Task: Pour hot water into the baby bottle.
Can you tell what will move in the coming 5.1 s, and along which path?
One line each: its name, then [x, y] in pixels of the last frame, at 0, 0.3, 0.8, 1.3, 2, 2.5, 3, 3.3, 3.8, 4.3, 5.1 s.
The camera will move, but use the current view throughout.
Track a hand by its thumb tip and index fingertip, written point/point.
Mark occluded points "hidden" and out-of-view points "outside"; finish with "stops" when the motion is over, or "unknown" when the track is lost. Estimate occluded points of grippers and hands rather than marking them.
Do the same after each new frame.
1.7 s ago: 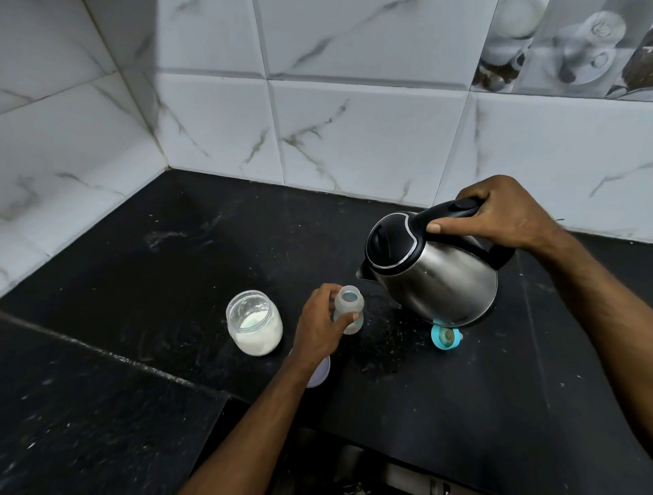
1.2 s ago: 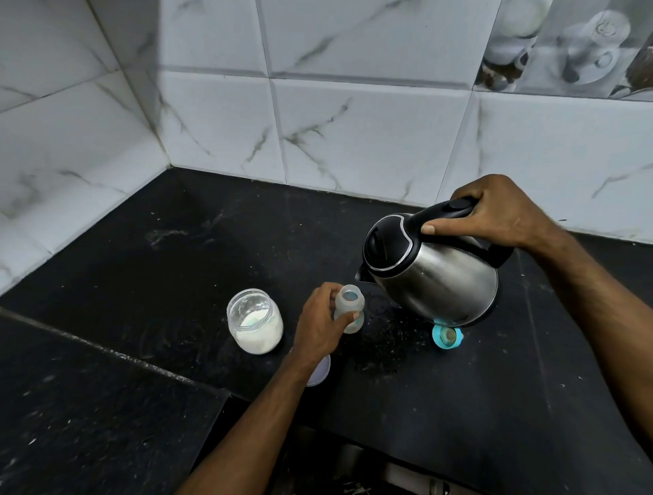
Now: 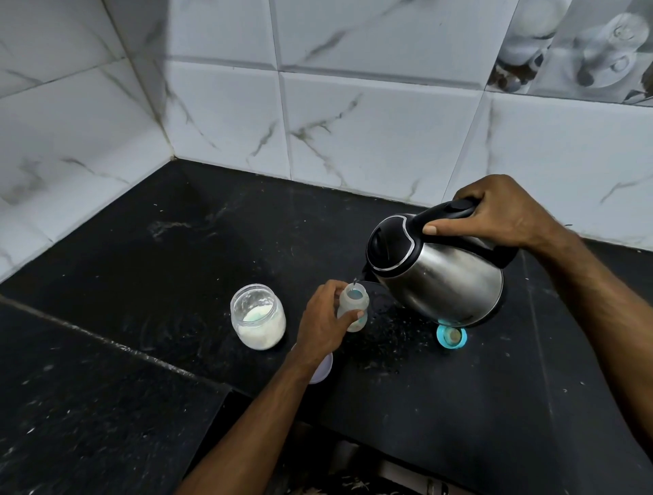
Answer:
right hand: [429, 224]/[463, 226] [429, 224]/[467, 226] [431, 222]/[464, 224] [434, 221]/[466, 224] [437, 218]/[460, 221] stops

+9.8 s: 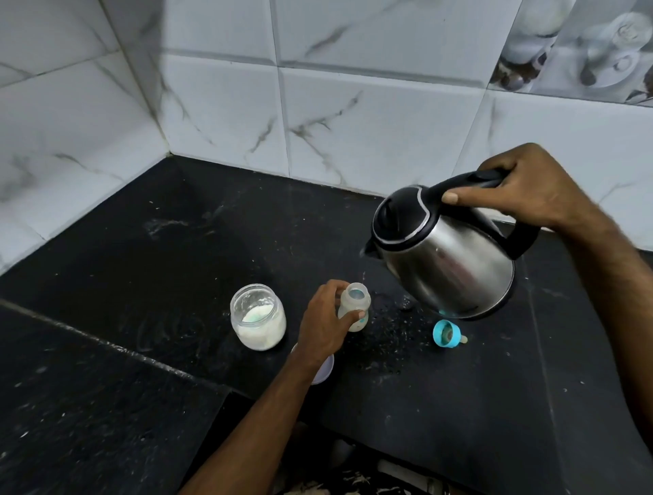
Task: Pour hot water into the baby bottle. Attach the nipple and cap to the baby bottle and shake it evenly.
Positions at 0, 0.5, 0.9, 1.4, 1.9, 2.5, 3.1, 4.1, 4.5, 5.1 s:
steel electric kettle: [447, 251] [396, 217] [348, 219] [327, 230] stops
nipple with turquoise ring: [447, 334] [447, 334] [447, 334] [447, 334] [447, 334] [447, 334] [447, 334] [447, 334] [446, 330] [371, 279]
right hand: [446, 194]/[492, 203] [433, 155]/[450, 188] [384, 172]/[401, 208] [358, 187]/[381, 219] [359, 190]/[379, 221] [369, 182]/[383, 221] [380, 176]/[386, 217] [437, 312]/[444, 299] [435, 347]/[440, 314] [366, 296]/[359, 264]

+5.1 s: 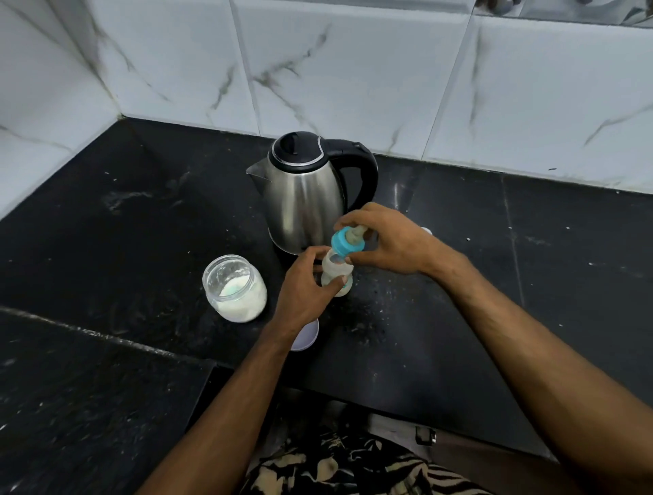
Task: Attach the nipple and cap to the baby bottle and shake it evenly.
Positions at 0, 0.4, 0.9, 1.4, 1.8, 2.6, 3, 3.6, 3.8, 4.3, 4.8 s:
nipple with turquoise ring: [348, 241] [336, 253] [337, 254] [338, 255] [339, 254] [340, 240] [338, 255] stops
right hand: [345, 259]/[336, 226] [339, 268]/[322, 245] [334, 271]/[324, 251] [332, 278]/[332, 245] [334, 275]/[340, 247] [335, 257]/[338, 235] [331, 274]/[336, 247] [335, 273]/[336, 247] [334, 276]/[339, 245] [333, 277]/[337, 247] [338, 280]/[329, 237]

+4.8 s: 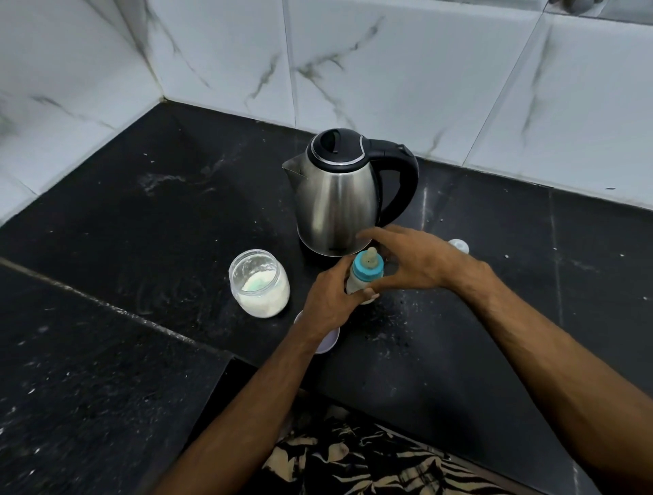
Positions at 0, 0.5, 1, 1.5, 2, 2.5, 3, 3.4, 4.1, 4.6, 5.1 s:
clear dome bottle cap: [459, 247] [459, 247] [459, 247] [459, 247] [459, 247] [459, 247] [459, 247] [459, 247] [447, 246] [447, 226] [374, 253]
right hand: [366, 287]/[360, 242] [371, 284]/[356, 247] [365, 281]/[365, 253] [364, 286]/[358, 241] [363, 281]/[364, 256] [353, 277]/[370, 258] [354, 277]/[364, 257] [351, 274]/[367, 259] [435, 249]/[437, 234] [428, 234]/[446, 205] [359, 269]/[365, 237]

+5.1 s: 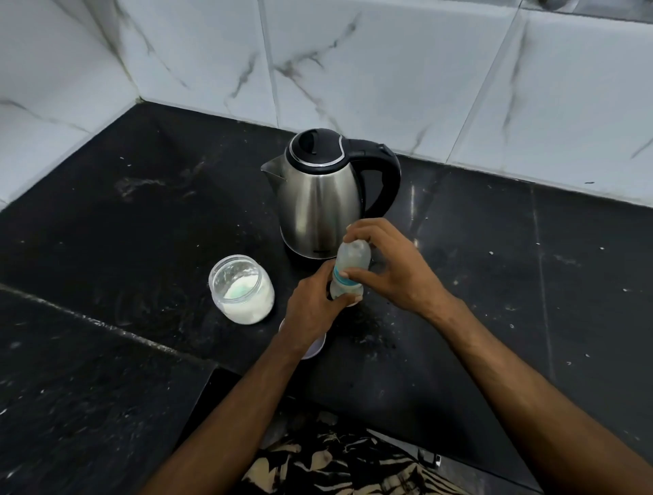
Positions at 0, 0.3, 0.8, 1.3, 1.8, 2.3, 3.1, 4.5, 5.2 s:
clear baby bottle: [347, 288] [345, 290] [345, 289] [345, 288] [345, 290] [355, 290] [345, 310] stops
nipple with turquoise ring: [348, 275] [348, 274] [348, 273] [348, 274] [348, 273] [380, 256] [361, 268] [356, 269] [360, 265]
clear dome bottle cap: [353, 257] [350, 263] [349, 260] [349, 260] [349, 260] [389, 243] [365, 252] stops
left hand: [360, 294]/[346, 261] [364, 292]/[348, 259] [351, 290]/[345, 257] [346, 290]/[345, 258] [351, 294]/[347, 261] [318, 315]/[313, 294] [307, 312]/[311, 294] stops
right hand: [343, 272]/[347, 239] [337, 279]/[342, 245] [337, 288]/[350, 243] [337, 286]/[350, 247] [336, 288]/[352, 240] [365, 265]/[399, 228] [349, 287]/[374, 234] stops

